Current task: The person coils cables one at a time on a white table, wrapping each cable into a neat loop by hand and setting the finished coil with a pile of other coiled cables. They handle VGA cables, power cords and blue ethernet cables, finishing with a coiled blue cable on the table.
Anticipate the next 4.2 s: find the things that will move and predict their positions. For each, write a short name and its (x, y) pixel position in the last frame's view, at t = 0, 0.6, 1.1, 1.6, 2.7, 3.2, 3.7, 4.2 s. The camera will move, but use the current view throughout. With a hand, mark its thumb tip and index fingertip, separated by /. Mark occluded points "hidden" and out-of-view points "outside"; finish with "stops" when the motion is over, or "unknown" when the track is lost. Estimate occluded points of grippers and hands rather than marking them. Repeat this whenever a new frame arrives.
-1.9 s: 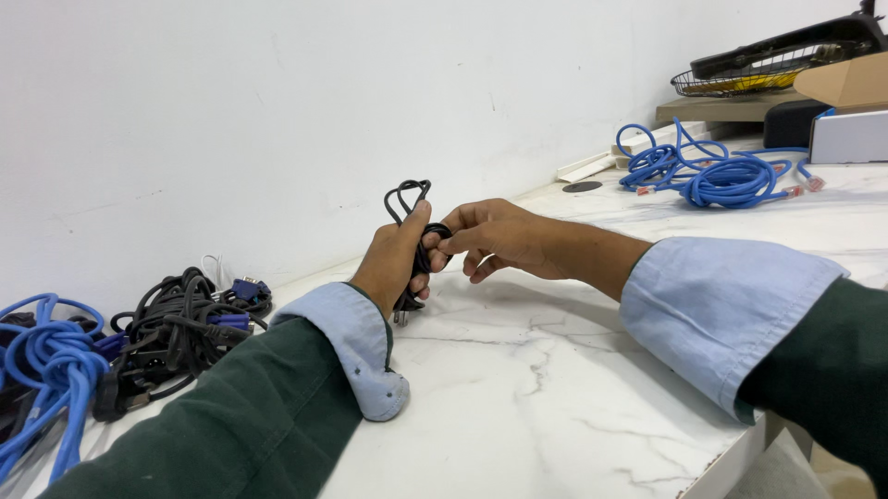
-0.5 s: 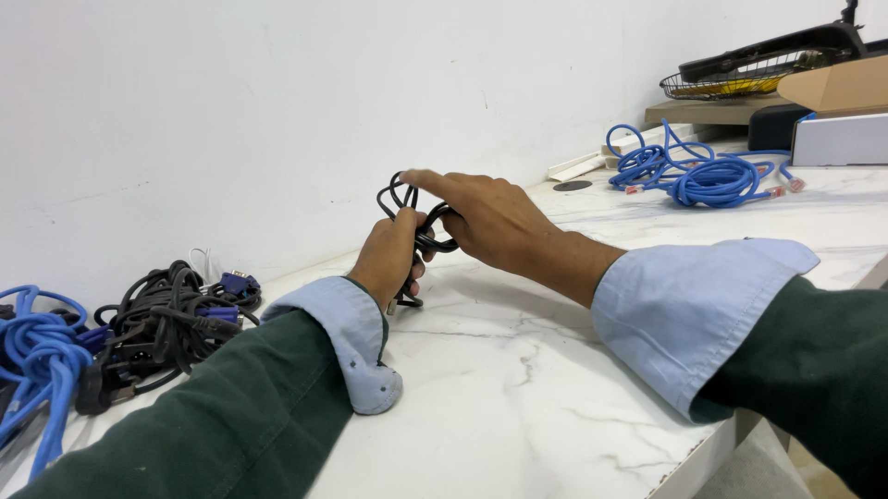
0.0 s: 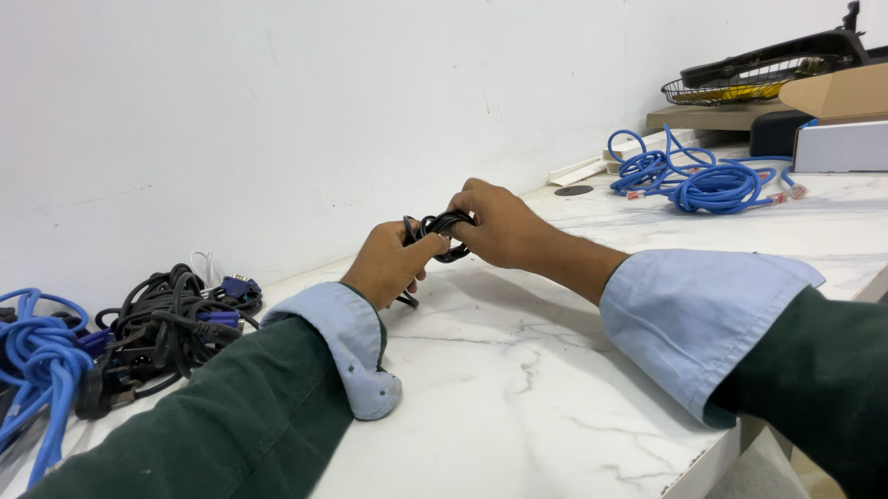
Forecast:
thin black cable: (437, 233) (436, 236) (440, 256) (462, 222) (515, 220) (436, 255) (468, 251) (471, 242)
left hand: (445, 239)/(437, 256) (438, 230)/(436, 230) (431, 232)/(441, 255) (453, 213)/(444, 207) (520, 255)/(498, 279) (453, 273)/(424, 245) (472, 267)/(458, 274) (480, 253)/(460, 277)
right hand: (448, 231)/(454, 227) (453, 233)/(453, 239) (446, 252)/(431, 222) (462, 179)/(462, 214) (534, 198)/(546, 207) (470, 234)/(492, 238) (493, 236)/(507, 236) (493, 232)/(502, 226)

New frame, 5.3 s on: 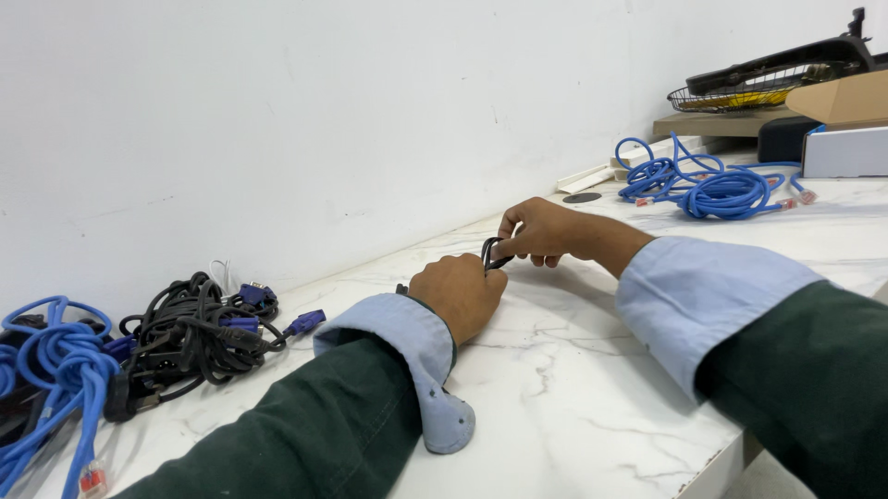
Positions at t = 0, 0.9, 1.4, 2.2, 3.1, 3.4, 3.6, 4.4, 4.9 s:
thin black cable: (488, 258) (479, 255) (417, 268) (278, 285) (292, 290) stops
coiled blue ethernet cable: (728, 194) (728, 194) (728, 194) (728, 194) (605, 232) (513, 256) (467, 242) (433, 244) (434, 275)
left hand: (494, 276)/(474, 293) (501, 290)/(476, 244) (486, 287)/(463, 272) (376, 284)/(357, 278) (454, 290)/(446, 285) (466, 275)/(447, 268) (462, 228)/(470, 266) (428, 225)/(417, 251) (440, 242)/(426, 233)
right hand: (498, 254)/(506, 247) (473, 267)/(467, 259) (508, 248)/(497, 228) (620, 210)/(643, 173) (562, 223)/(601, 208) (511, 239)/(517, 238) (472, 225)/(481, 211) (476, 192)/(471, 188) (453, 221)/(464, 225)

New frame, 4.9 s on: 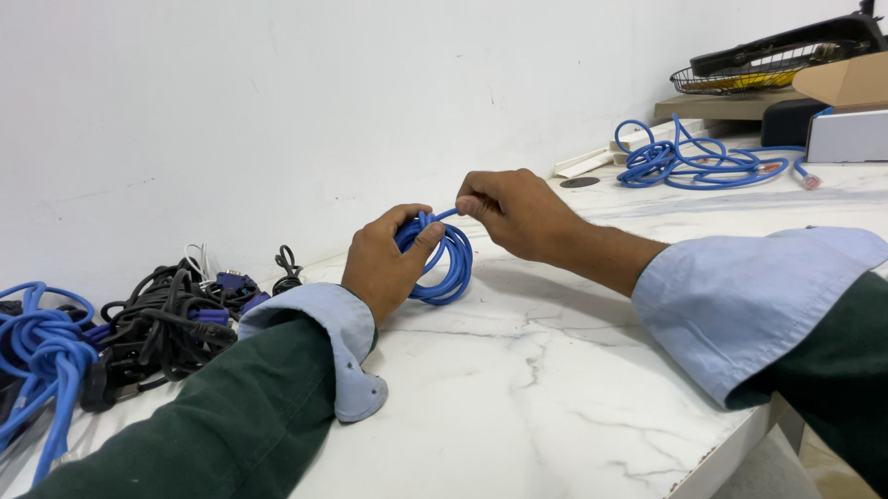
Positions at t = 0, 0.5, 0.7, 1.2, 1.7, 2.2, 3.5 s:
coiled blue ethernet cable: (436, 258) (443, 261) (447, 271) (425, 277) (433, 260) stops
left hand: (442, 227)/(428, 218) (454, 229)/(423, 225) (452, 246)/(428, 256) (441, 249)/(420, 247) (434, 243)/(430, 241) (431, 241)/(432, 237) (432, 232)/(430, 234)
right hand: (455, 205)/(467, 209) (459, 207)/(463, 212) (471, 221)/(470, 224) (456, 239)/(466, 234) (435, 248)/(457, 239) (442, 268)/(458, 246) (445, 251)/(461, 240)

